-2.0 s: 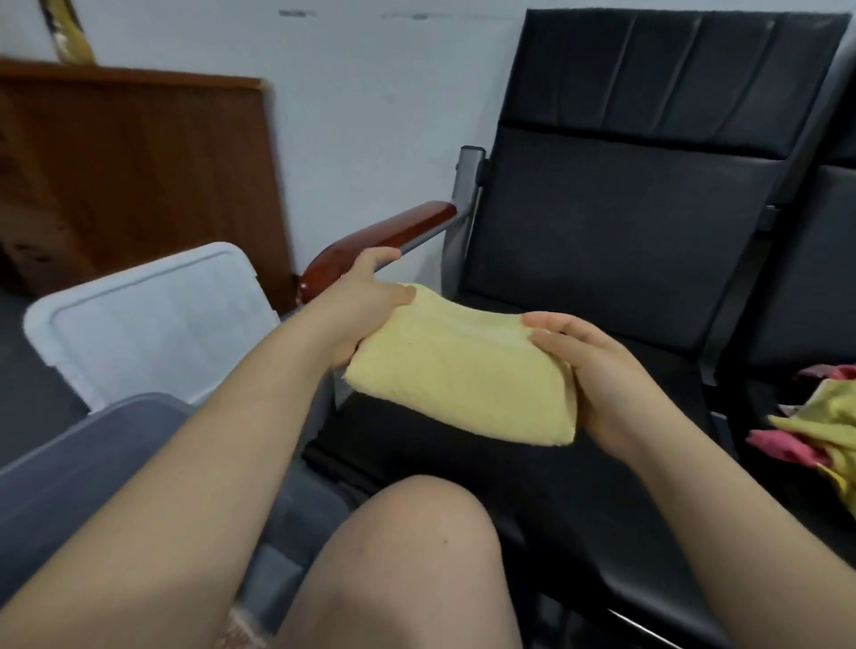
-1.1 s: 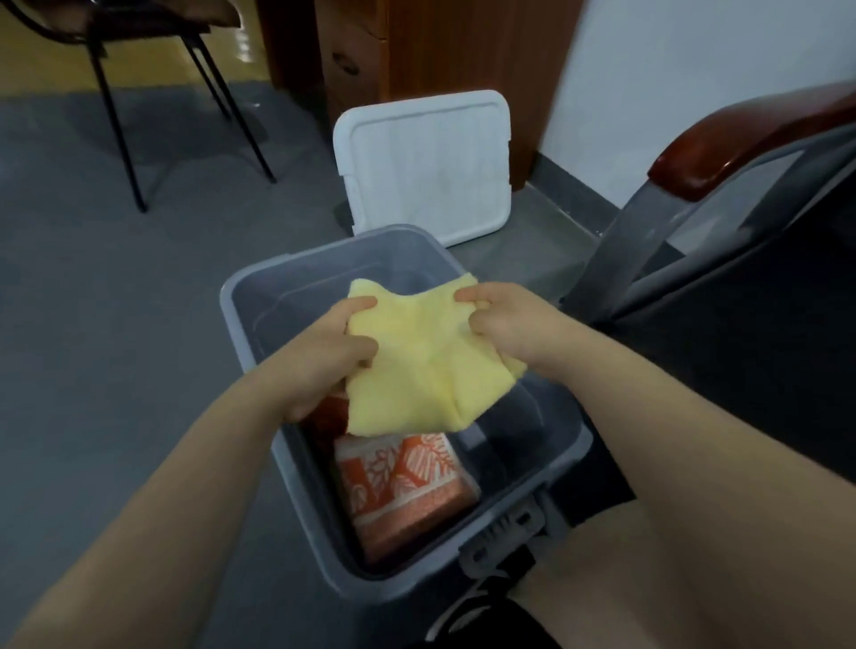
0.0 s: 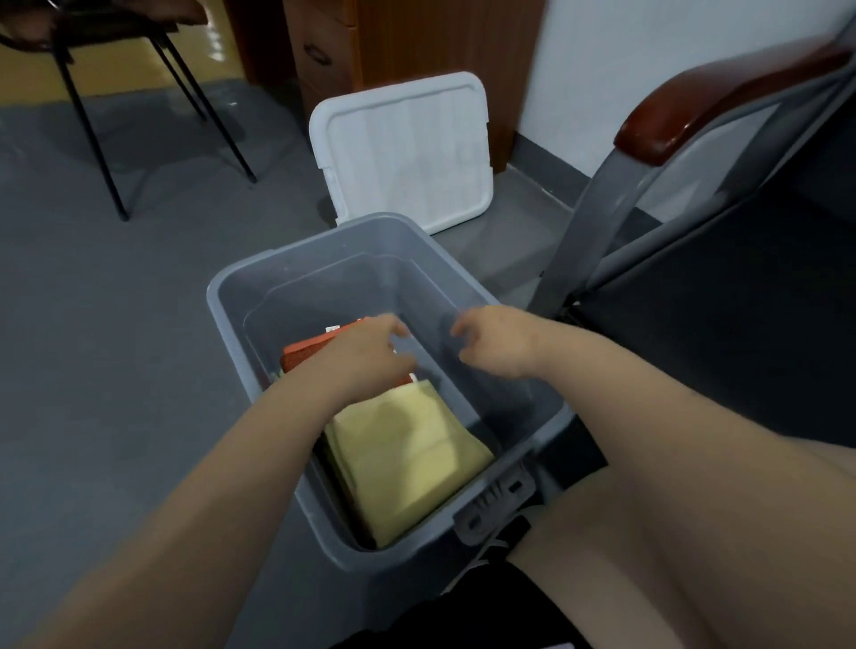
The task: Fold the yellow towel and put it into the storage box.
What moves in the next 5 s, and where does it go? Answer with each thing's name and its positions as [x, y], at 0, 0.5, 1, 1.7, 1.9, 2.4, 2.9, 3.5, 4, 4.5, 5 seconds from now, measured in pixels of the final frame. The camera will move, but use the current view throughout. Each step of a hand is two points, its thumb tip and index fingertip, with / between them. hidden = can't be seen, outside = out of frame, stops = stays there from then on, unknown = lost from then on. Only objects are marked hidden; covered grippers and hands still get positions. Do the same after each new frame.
left hand: [413, 354]/[412, 332] outside outside outside outside outside outside outside outside outside outside
right hand: [466, 348]/[452, 329] outside outside outside unknown

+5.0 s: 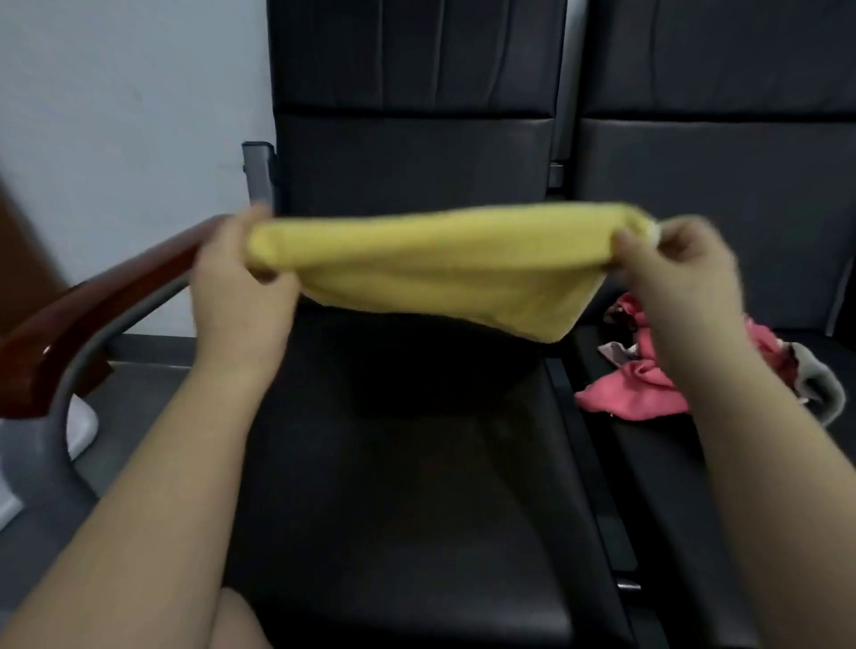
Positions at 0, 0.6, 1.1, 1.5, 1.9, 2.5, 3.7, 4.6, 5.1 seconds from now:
bright yellow towel with patterned border: [455, 265] [448, 538] [435, 521] [428, 509] [424, 533] [442, 536] [429, 521] [466, 440] [508, 275]
left hand: [285, 265]/[290, 222] [321, 546]/[317, 531] [303, 403]/[268, 368] [319, 407]/[308, 396] [350, 390]/[353, 375] [396, 400]/[398, 400] [334, 387]/[328, 388] [294, 293]/[308, 271] [217, 128]/[219, 122]

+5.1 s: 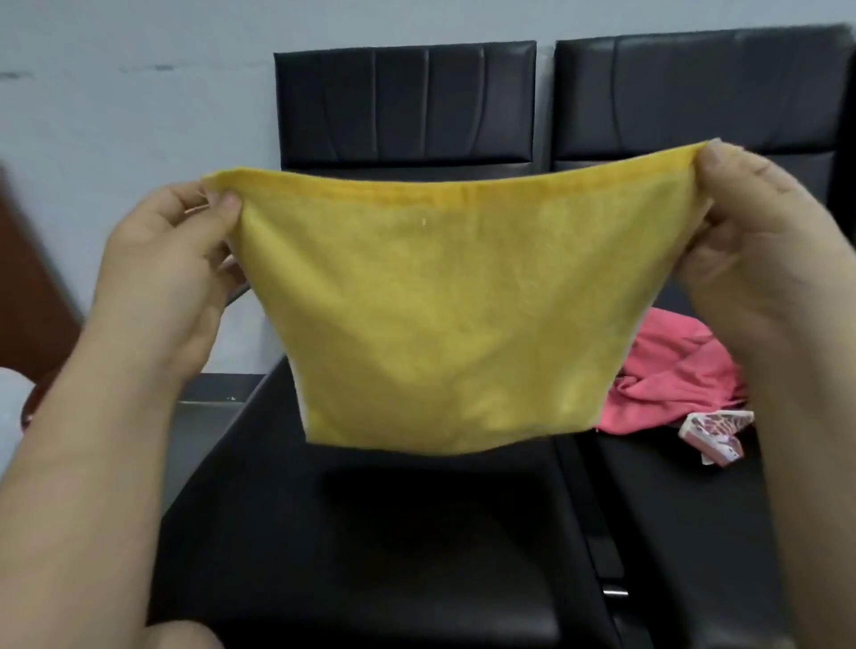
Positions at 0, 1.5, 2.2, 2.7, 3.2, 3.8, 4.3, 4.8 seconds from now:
bright yellow towel with patterned border: [455, 305] [473, 478] [456, 358] [441, 338] [444, 366] [428, 438] [449, 555] [455, 484]
left hand: [235, 198]/[237, 194] [452, 330]/[449, 298] [403, 278]/[406, 259] [372, 212]/[368, 198] [377, 241]/[372, 240] [365, 508]/[365, 490] [364, 530]/[376, 516] [397, 417]/[395, 422]
right hand: [693, 159]/[677, 164] [463, 324]/[462, 311] [551, 229]/[551, 212] [556, 200]/[556, 179] [521, 240]/[517, 220] [504, 466]/[490, 452] [569, 531]/[536, 504] [515, 429]/[510, 421]

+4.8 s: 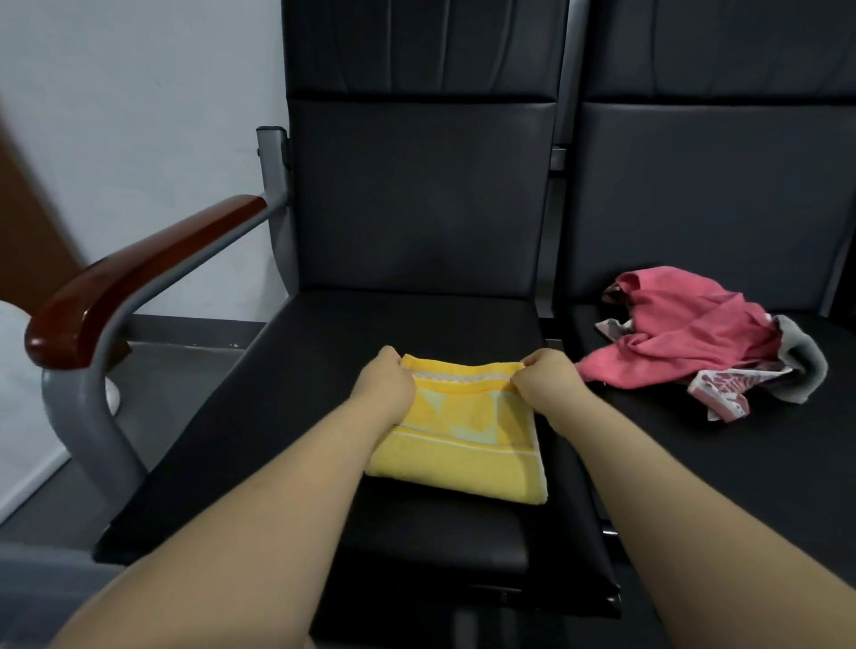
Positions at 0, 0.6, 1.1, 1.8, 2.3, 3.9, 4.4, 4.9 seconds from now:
bright yellow towel with patterned border: [461, 428] [464, 409] [450, 400] [322, 359] outside outside outside hidden
left hand: [404, 362]/[402, 367] [416, 351]/[388, 372] [421, 355]/[399, 363] [273, 295]/[277, 307] outside outside [24, 424]/outside [458, 325]/[443, 269]
right hand: [523, 378]/[519, 371] [517, 368]/[530, 371] [495, 365]/[501, 372] [409, 322]/[406, 329] [52, 405]/[70, 402] outside [31, 419]/[17, 419] [469, 324]/[453, 316]

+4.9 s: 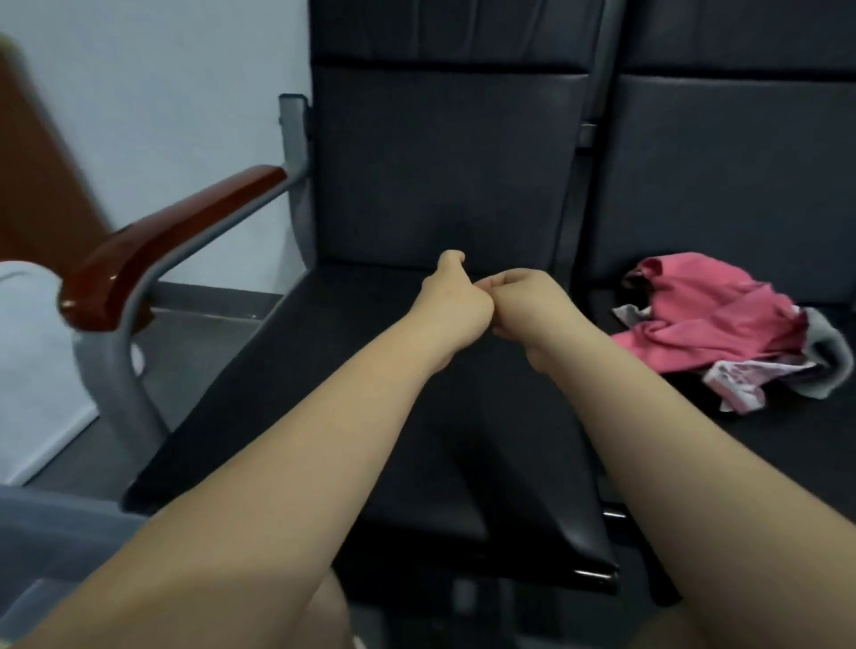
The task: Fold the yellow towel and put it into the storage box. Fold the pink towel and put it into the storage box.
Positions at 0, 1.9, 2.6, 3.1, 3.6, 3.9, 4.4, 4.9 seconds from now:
pink towel: [709, 314] [428, 258] [447, 305] [491, 318] [507, 304] [509, 335] [500, 292] [475, 316]
mauve patterned towel with white trim: [745, 381] [745, 381] [750, 360] [794, 340] stops
left hand: [471, 305]/[459, 247] [393, 221]/[407, 214] [392, 239]/[407, 247] [461, 257]/[485, 262] [454, 231]/[494, 257] [468, 275]/[474, 276] [388, 241]/[391, 219] [404, 224]/[388, 188]
right hand: [483, 304]/[466, 295] [480, 266]/[493, 236] [642, 352]/[664, 329] [504, 345]/[502, 342] [533, 230]/[504, 241] [516, 275]/[514, 259] [582, 242]/[578, 204] [574, 232]/[584, 169]

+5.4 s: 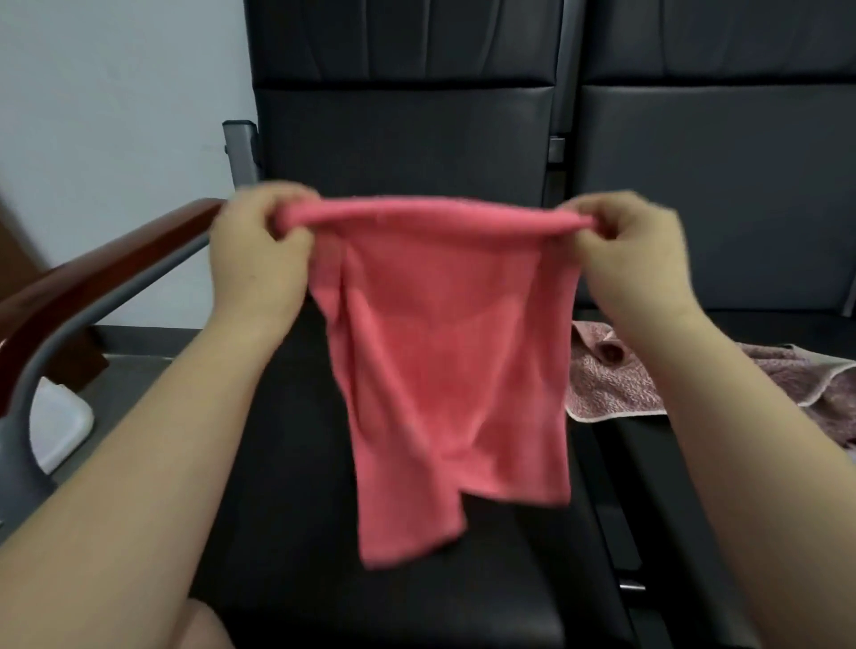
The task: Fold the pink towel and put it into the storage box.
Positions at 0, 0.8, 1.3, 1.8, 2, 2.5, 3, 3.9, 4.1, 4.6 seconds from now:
pink towel: [448, 361] [437, 491] [433, 515] [427, 519] [431, 526] [428, 523] [436, 498] [434, 487] [434, 500] [433, 501]
left hand: [297, 237]/[322, 198] [308, 573]/[316, 568] [317, 402]/[271, 369] [350, 362]/[344, 362] [405, 407]/[396, 401] [385, 418]/[377, 410] [360, 389]/[329, 369] [333, 321]/[338, 317] [333, 339]/[337, 339] [366, 366]/[364, 360]

